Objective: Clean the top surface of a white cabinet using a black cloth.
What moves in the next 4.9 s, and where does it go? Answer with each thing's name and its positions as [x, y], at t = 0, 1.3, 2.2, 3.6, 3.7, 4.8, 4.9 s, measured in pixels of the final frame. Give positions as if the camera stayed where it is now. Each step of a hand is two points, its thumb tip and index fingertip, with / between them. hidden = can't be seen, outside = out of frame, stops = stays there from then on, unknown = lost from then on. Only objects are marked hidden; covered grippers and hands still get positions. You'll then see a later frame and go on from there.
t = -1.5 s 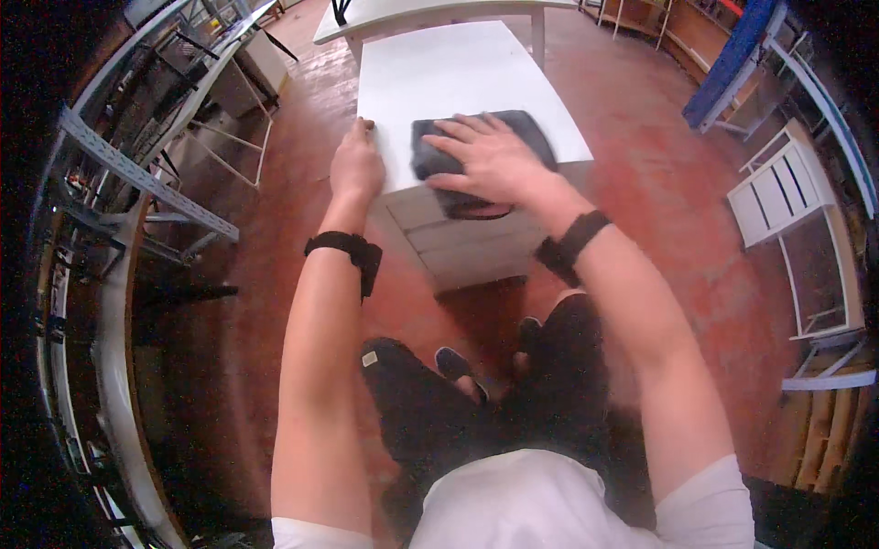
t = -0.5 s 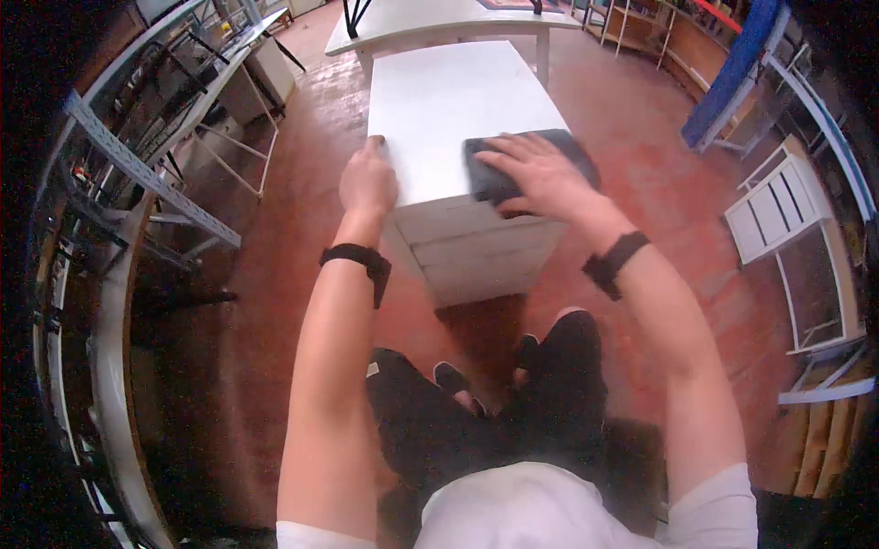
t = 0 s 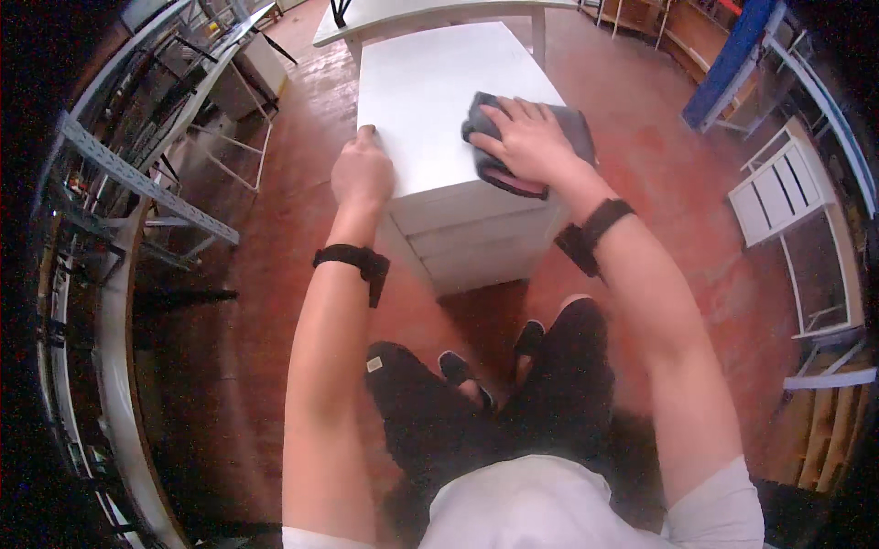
black folded cloth: [529, 143] [459, 156] [554, 134] [532, 141] [515, 143] [475, 151] [465, 161]
right hand: [485, 153]/[480, 119] [405, 167]/[418, 124] [507, 129]/[523, 97] [477, 142]/[493, 105] [462, 144]/[478, 107] [420, 156]/[435, 116] [411, 171]/[420, 129]

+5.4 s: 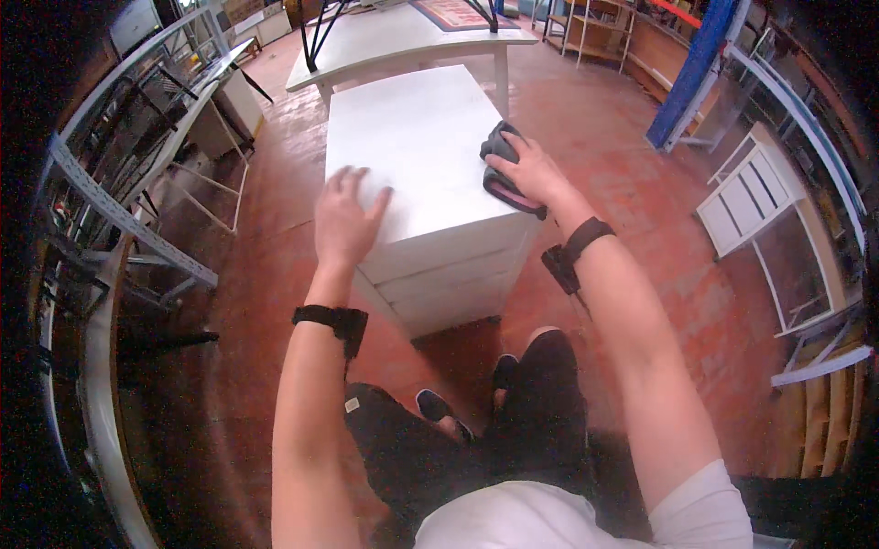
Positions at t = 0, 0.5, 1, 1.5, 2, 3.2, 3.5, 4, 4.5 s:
black folded cloth: [512, 170] [509, 172] [450, 192] [511, 176] [441, 199] [494, 193] [450, 207] [472, 171] [482, 199]
white cabinet: [426, 196] [426, 196] [426, 196] [426, 196] [426, 196] [413, 197] [385, 192] [403, 192] [403, 194]
left hand: [378, 200]/[362, 171] [408, 257]/[417, 178] [410, 251]/[395, 167] [354, 176]/[312, 174] [335, 185]/[319, 187] [348, 186]/[305, 180] [316, 189]/[287, 177] [319, 186]/[296, 181] [324, 187]/[293, 187]
right hand: [486, 165]/[499, 134] [484, 168]/[502, 139] [400, 202]/[408, 162] [485, 184]/[500, 151] [388, 208]/[395, 170] [472, 198]/[489, 164] [435, 197]/[468, 164] [449, 175]/[463, 144] [460, 188]/[476, 158]

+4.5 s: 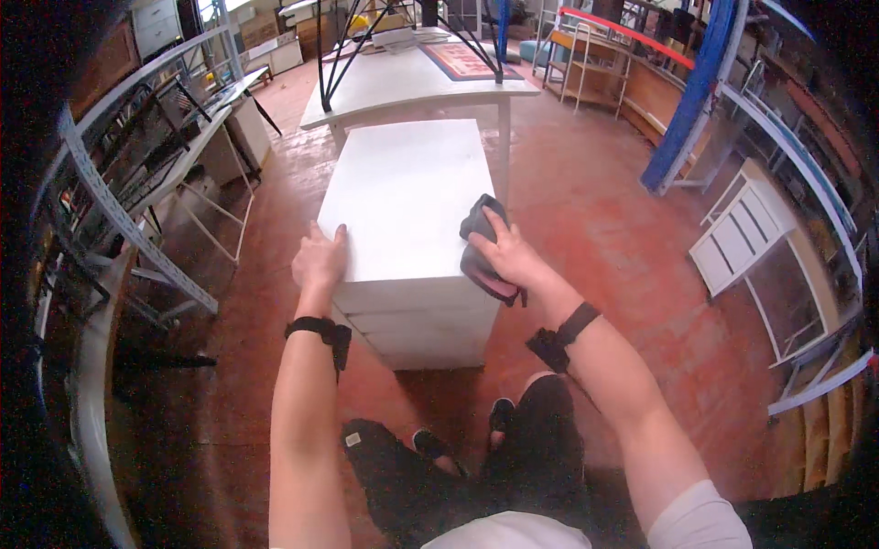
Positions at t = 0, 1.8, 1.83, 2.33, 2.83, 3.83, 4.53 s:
black folded cloth: [490, 248] [479, 268] [475, 268] [483, 266] [471, 267] [492, 274] [405, 293]
white cabinet: [415, 240] [385, 272] [381, 273] [380, 272] [388, 279] stops
left hand: [340, 228]/[308, 224] [319, 278]/[298, 295] [317, 279]/[296, 296] [326, 276]/[293, 282] [340, 269]/[308, 265] [340, 270]/[308, 262] [305, 262]/[301, 264]
right hand: [470, 238]/[485, 209] [463, 271]/[473, 233] [461, 273]/[471, 235] [470, 260]/[480, 227] [451, 272]/[458, 236] [494, 261]/[493, 250] [366, 311]/[366, 272]

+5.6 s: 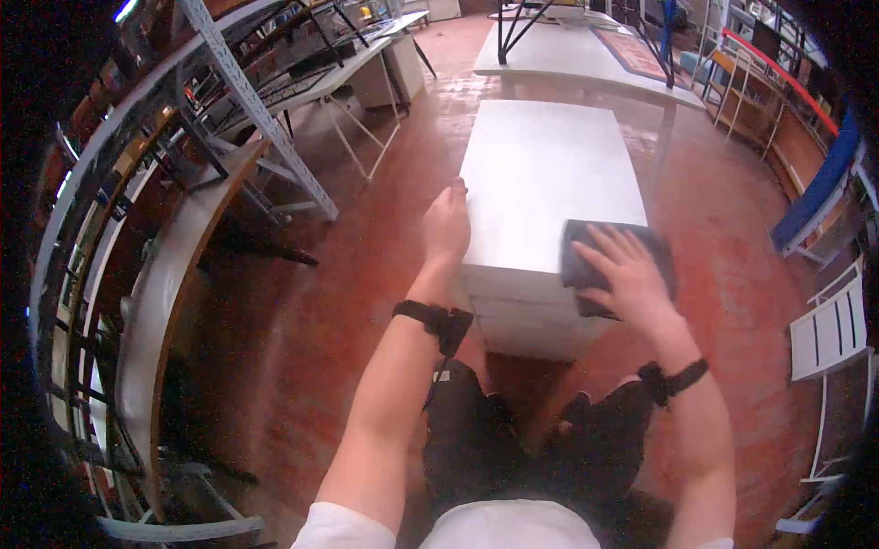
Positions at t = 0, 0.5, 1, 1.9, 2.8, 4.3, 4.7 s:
black folded cloth: [617, 268] [551, 252] [609, 259] [584, 263] [540, 255] [609, 260] [519, 247]
right hand: [587, 292]/[578, 243] [518, 285]/[500, 234] [566, 280]/[567, 228] [546, 279]/[546, 236] [494, 265]/[497, 226] [575, 293]/[565, 236] [485, 277]/[468, 230]

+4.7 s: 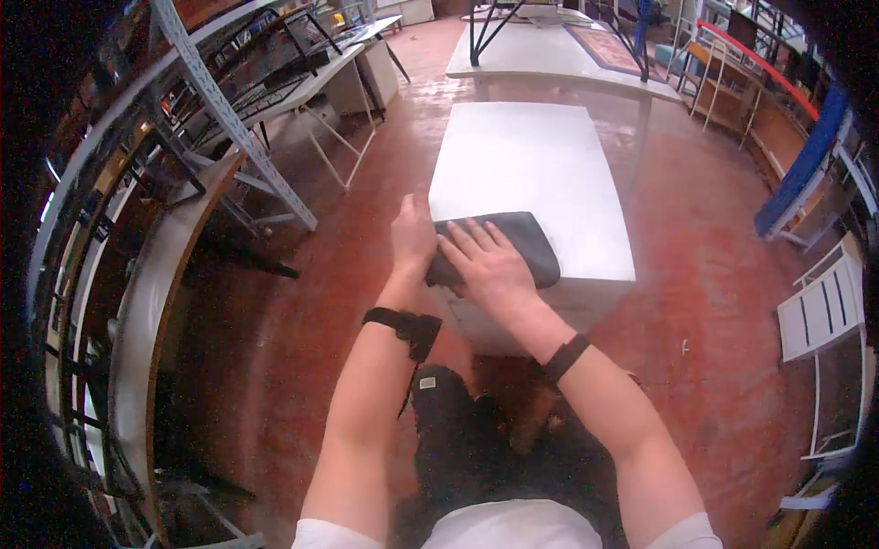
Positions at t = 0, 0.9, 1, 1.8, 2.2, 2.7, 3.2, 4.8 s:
black folded cloth: [494, 250] [520, 258] [499, 255] [565, 252] [500, 249] [615, 262] [498, 254] [612, 266]
left hand: [420, 187]/[423, 198] [433, 192]/[428, 199] [430, 191]/[427, 198] [429, 188]/[427, 196] [425, 190]/[426, 191] [455, 197]/[440, 199] [438, 194]/[431, 197] [441, 189]/[436, 200]
right hand: [463, 282]/[442, 235] [490, 283]/[473, 242] [471, 275]/[453, 240] [545, 291]/[515, 243] [470, 280]/[443, 241] [600, 295]/[578, 244] [464, 270]/[447, 238] [593, 292]/[573, 250]

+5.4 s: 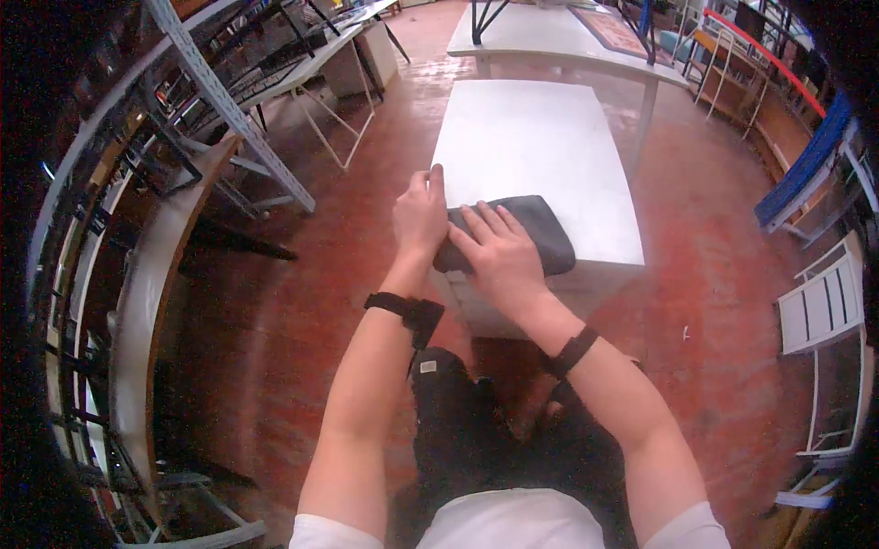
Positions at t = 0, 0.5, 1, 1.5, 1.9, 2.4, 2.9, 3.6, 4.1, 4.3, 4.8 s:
black folded cloth: [505, 237] [618, 243] [514, 233] [595, 244] [585, 243] [512, 237] [616, 249] [524, 237] [593, 245] [530, 240] [574, 242]
left hand: [436, 167]/[430, 178] [455, 175]/[435, 177] [441, 171]/[431, 180] stops
right hand: [473, 254]/[454, 224] [587, 276]/[576, 220] [479, 266]/[463, 213] [567, 276]/[547, 226] [552, 275]/[539, 223] [476, 266]/[455, 223] [583, 278]/[574, 226] [487, 274]/[472, 223] [559, 280]/[548, 222] [491, 273]/[479, 220] [539, 277]/[525, 224]

